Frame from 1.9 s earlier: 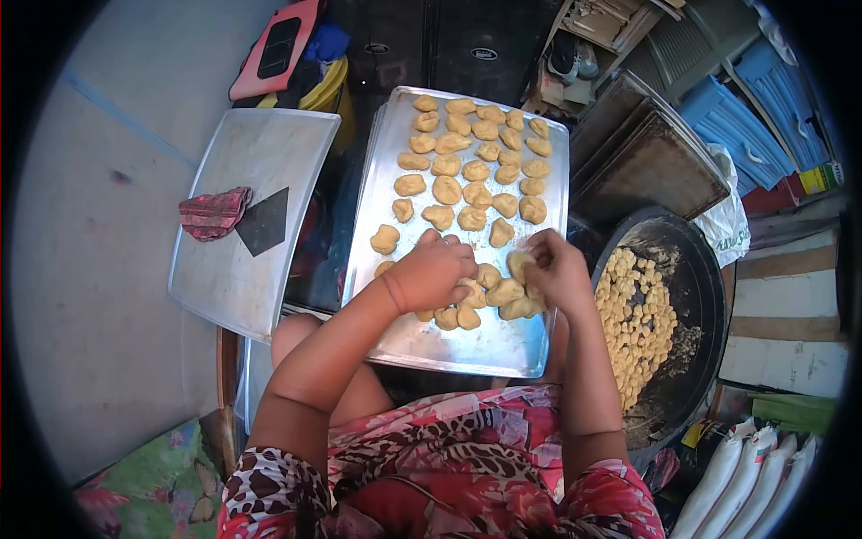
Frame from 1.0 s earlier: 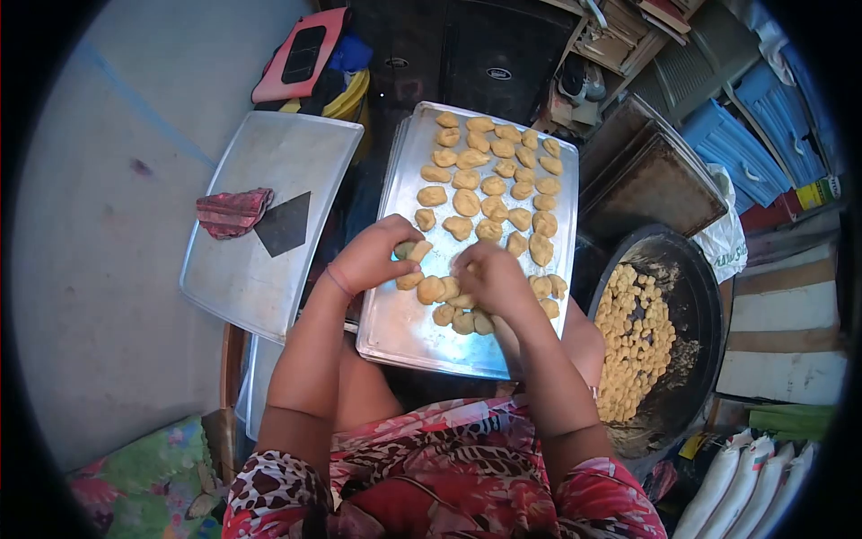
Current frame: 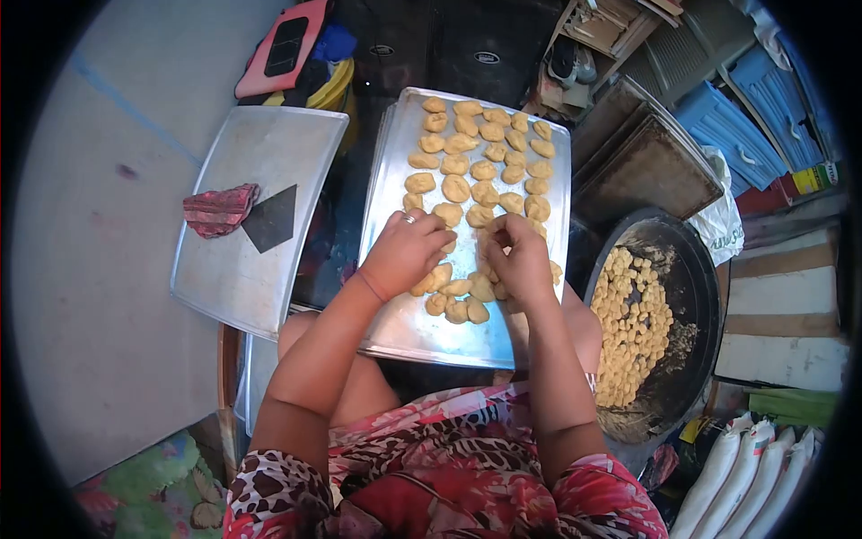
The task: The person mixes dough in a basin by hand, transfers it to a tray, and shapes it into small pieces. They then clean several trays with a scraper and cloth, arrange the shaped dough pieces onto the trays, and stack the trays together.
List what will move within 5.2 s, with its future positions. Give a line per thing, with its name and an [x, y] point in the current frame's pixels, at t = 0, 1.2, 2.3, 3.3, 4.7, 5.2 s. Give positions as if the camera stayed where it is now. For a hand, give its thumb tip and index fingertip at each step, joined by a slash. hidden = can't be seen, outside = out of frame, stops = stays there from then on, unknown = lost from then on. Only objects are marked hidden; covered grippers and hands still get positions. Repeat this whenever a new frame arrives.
yellow dough piece: [398, 268] [398, 268] [398, 268] [385, 256] [397, 260] [397, 260]
yellow dough piece: [422, 284] [422, 284] [422, 284] [428, 267] stops
yellow dough piece: hidden [541, 279] [530, 259] stops
left hand: [440, 247]/[447, 240] [501, 295]/[516, 274] [504, 258]/[507, 239] [414, 273]/[430, 261] [450, 329]/[455, 301] [392, 293]/[396, 276]
right hand: [489, 240]/[493, 226] [545, 276]/[548, 264] [528, 273]/[535, 250] [458, 282]/[467, 262] [512, 312]/[538, 287] [435, 311]/[431, 293]

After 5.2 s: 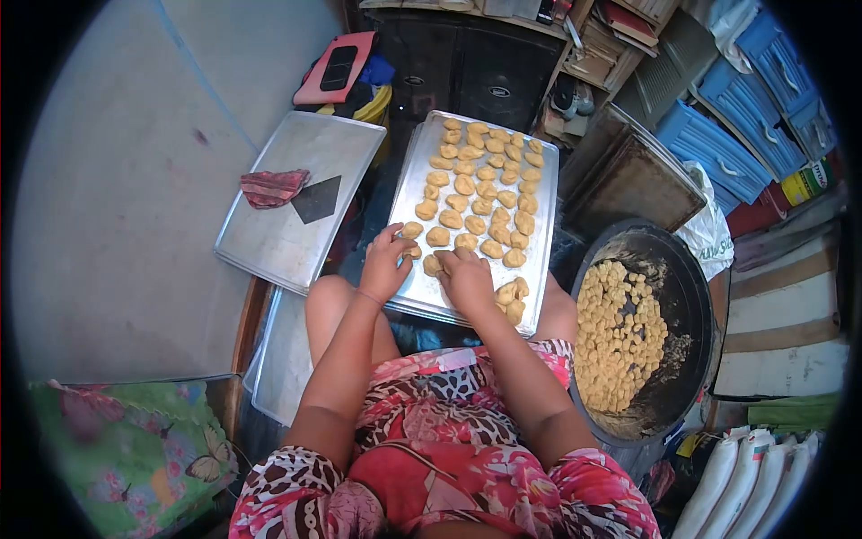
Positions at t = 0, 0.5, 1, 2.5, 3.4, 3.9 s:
left hand: [409, 255]/[413, 240] [430, 270]/[438, 253] [469, 279]/[476, 264] [405, 279]/[411, 267] [565, 354]/[574, 334] [591, 376]/[591, 364]
right hand: [440, 271]/[438, 256] [459, 275]/[465, 259] [480, 280]/[493, 259] [431, 295]/[440, 281] [589, 302]/[596, 294] [563, 351]/[567, 346]

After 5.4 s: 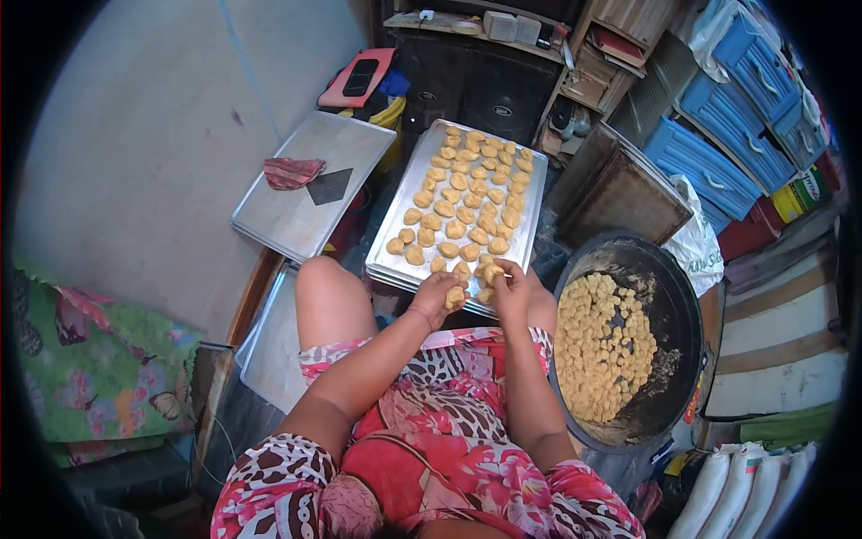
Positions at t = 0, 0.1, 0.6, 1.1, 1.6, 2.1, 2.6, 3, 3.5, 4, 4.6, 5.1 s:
empty metal baking tray: [276, 344] [276, 344] [276, 344] [276, 344] [276, 344] [276, 344] [276, 344] [276, 344] [301, 342] [302, 344] [308, 349] [312, 343]
metal baking tray with rows of dough pieces: [462, 210] [462, 210] [462, 210] [462, 210] [462, 210] [462, 210] [462, 210] [462, 210] [462, 210] [470, 214] [474, 213] [446, 219]
handful of yellow dough pieces: [457, 295] [457, 298] [484, 299] [459, 317] [439, 318] [437, 314] [465, 310] [623, 311] hidden hidden hidden hidden
yellow dough piece: hidden hidden [500, 291] [475, 298] [488, 282] stops
left hand: [457, 272]/[458, 273] [460, 273]/[460, 274] [480, 308]/[476, 295] [460, 290]/[476, 292] [438, 297]/[448, 299] [435, 296]/[446, 297] [424, 298]/[459, 284] [279, 304]/[309, 282] [302, 401]/[305, 407] [298, 403]/[292, 418] [301, 412]/[297, 420] [307, 402]/[303, 413]
right hand: [495, 269]/[493, 260] [493, 278]/[492, 265] [505, 290]/[501, 279] [489, 292]/[487, 285] [504, 242]/[510, 227] [515, 195]/[524, 188] [457, 305]/[457, 294] [606, 304]/[632, 292] [286, 319]/[267, 289] [425, 134]/[452, 122] [438, 126]/[462, 122] [327, 169]/[345, 139]

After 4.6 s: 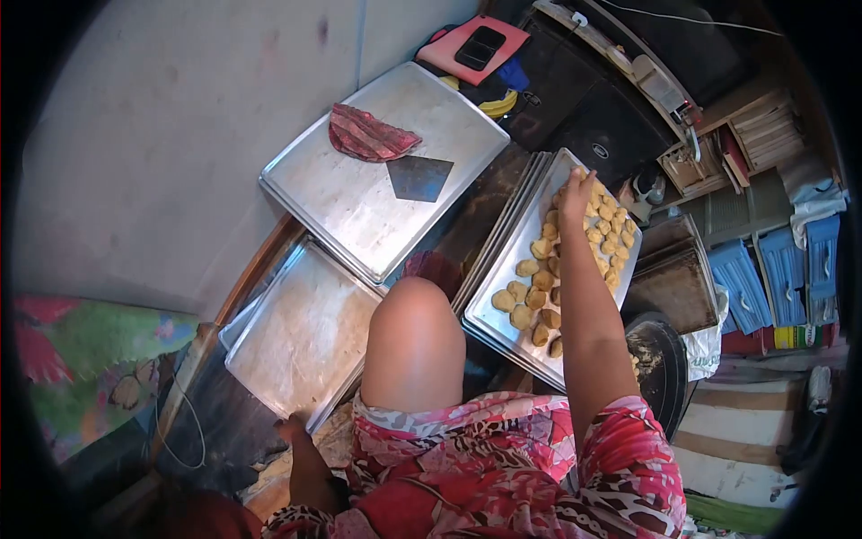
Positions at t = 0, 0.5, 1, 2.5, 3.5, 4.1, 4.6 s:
empty metal baking tray: [307, 336] [312, 331] [313, 321] [345, 468] [712, 308] [577, 272] [576, 279]
metal baking tray with rows of dough pieces: [559, 263] [558, 282] [558, 282] [558, 282] [558, 282] hidden hidden
left hand: [291, 410]/[283, 415] [300, 399]/[290, 407] [305, 360]/[293, 368] [351, 385]/[307, 328] [575, 244]/[632, 269] [504, 267]/[498, 252] [509, 258]/[505, 245]
right hand: [576, 165]/[589, 166] [509, 208]/[534, 167] [319, 356]/[318, 304] [427, 439]/[393, 399] [662, 369]/[673, 350] [606, 328]/[611, 321] [594, 350]/[615, 341]

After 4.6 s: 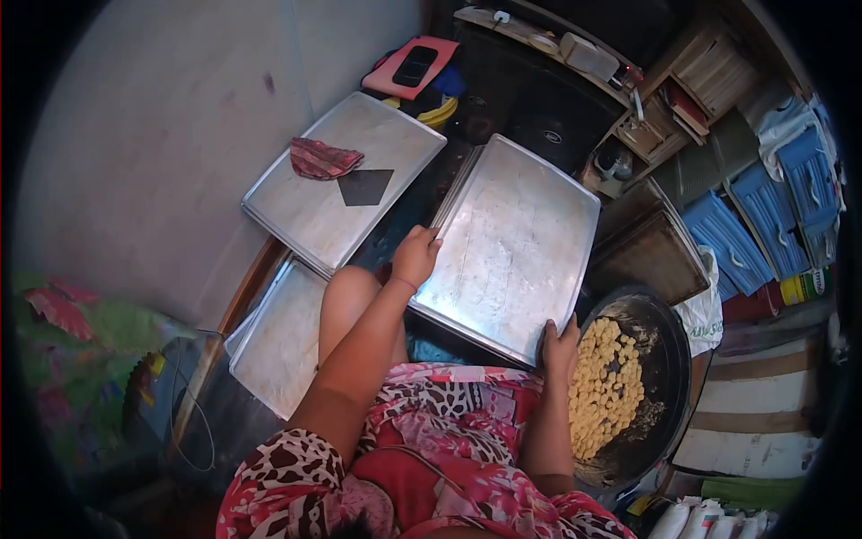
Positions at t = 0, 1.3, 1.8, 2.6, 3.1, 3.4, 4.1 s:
dark flat dough scraper: [364, 187] [356, 212] [519, 264] [538, 189] [334, 203] [320, 227] [320, 227]
red patterned cloth: [322, 160] [322, 160] [322, 160] [322, 160] [322, 160] [316, 158] [485, 286]
empty metal baking tray: [509, 249] [501, 248] [506, 254] [494, 246] [498, 227] [495, 213] [491, 228]
left hand: [440, 239]/[437, 229] [384, 216]/[376, 191] [508, 285]/[513, 260] [445, 235]/[442, 217] [456, 236]/[445, 219] [445, 203]/[449, 207] [450, 218]/[443, 218]
right hand: [551, 321]/[576, 312] [550, 334]/[568, 313] [470, 303]/[518, 260] [540, 201]/[543, 181] [337, 219]/[319, 190] [323, 193]/[314, 160] [500, 314]/[494, 285]

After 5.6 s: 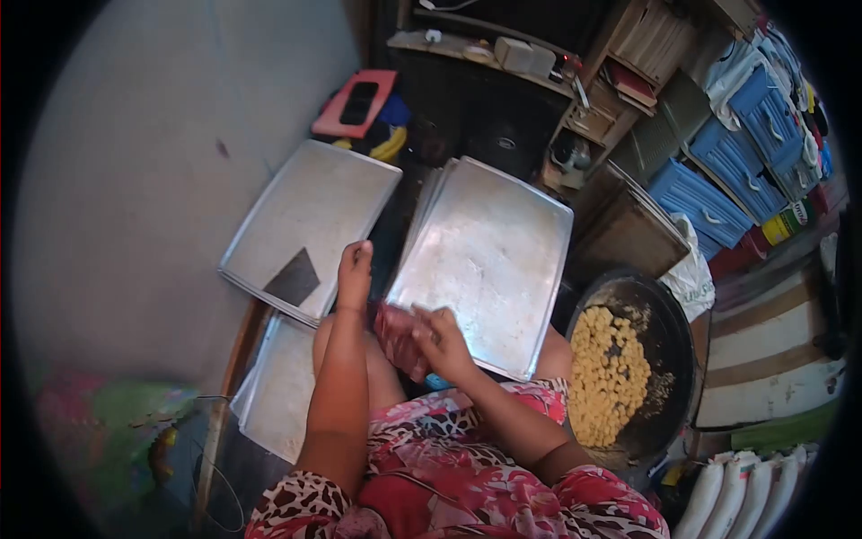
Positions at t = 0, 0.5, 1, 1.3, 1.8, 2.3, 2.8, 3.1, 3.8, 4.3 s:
red patterned cloth: [401, 338] [250, 260] stops
empty metal baking tray: [485, 263] [482, 267] [468, 268] [451, 269] [466, 268] [465, 268] stops
left hand: [368, 240]/[367, 240] [290, 245]/[283, 237] [423, 292]/[400, 275] [427, 292]/[405, 261] [405, 248]/[392, 230] [407, 263]/[413, 259] [405, 254]/[406, 260] [415, 248]/[416, 247] [423, 248]/[420, 248] [425, 248]/[424, 247]
right hand: [414, 332]/[414, 303] [481, 250]/[518, 222] [544, 265]/[551, 253] [526, 212]/[567, 181] [477, 215]/[506, 199] [483, 214]/[508, 198] stops

